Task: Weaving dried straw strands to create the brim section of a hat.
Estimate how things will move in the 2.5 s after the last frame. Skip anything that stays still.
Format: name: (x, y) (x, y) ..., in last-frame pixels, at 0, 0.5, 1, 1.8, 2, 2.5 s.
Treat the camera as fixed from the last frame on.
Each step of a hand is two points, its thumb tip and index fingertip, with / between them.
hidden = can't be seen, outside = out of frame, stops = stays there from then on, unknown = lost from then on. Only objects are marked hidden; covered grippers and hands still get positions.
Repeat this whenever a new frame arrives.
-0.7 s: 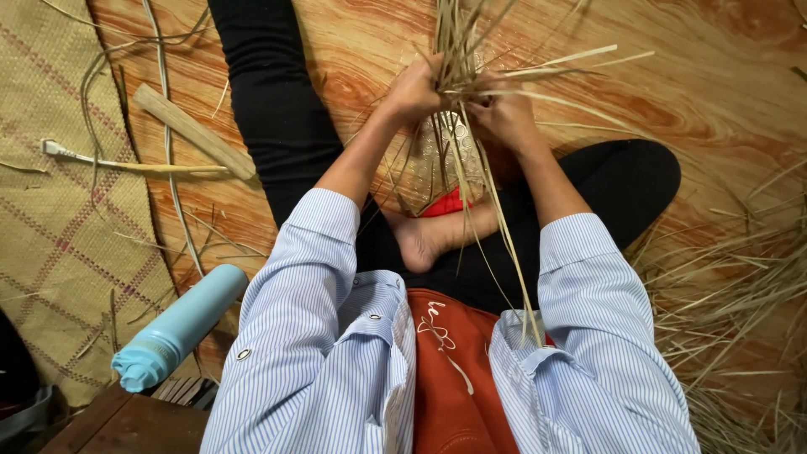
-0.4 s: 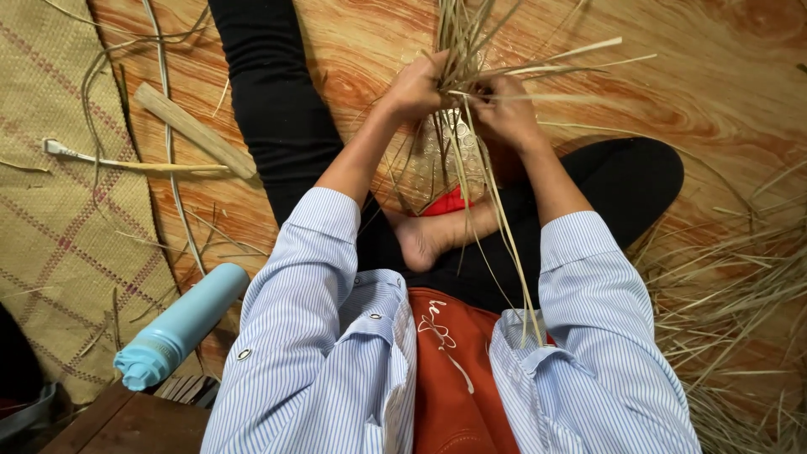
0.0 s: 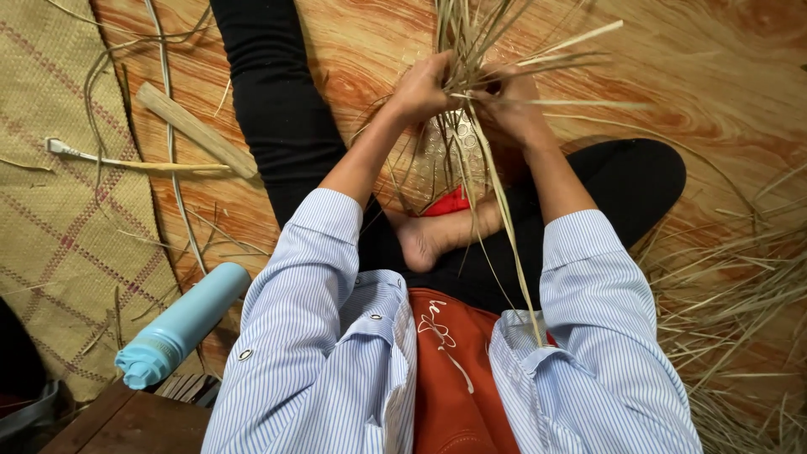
left hand: (466, 100)/(463, 80) (468, 96)/(455, 102) (468, 88)/(449, 105) (451, 97)/(448, 93) (457, 97)/(453, 101) (461, 96)/(447, 95)
right hand: (470, 96)/(471, 90) (474, 111)/(463, 107) (479, 107)/(470, 100) (475, 100)/(475, 95) (475, 93)/(480, 91) (458, 109)/(462, 109)

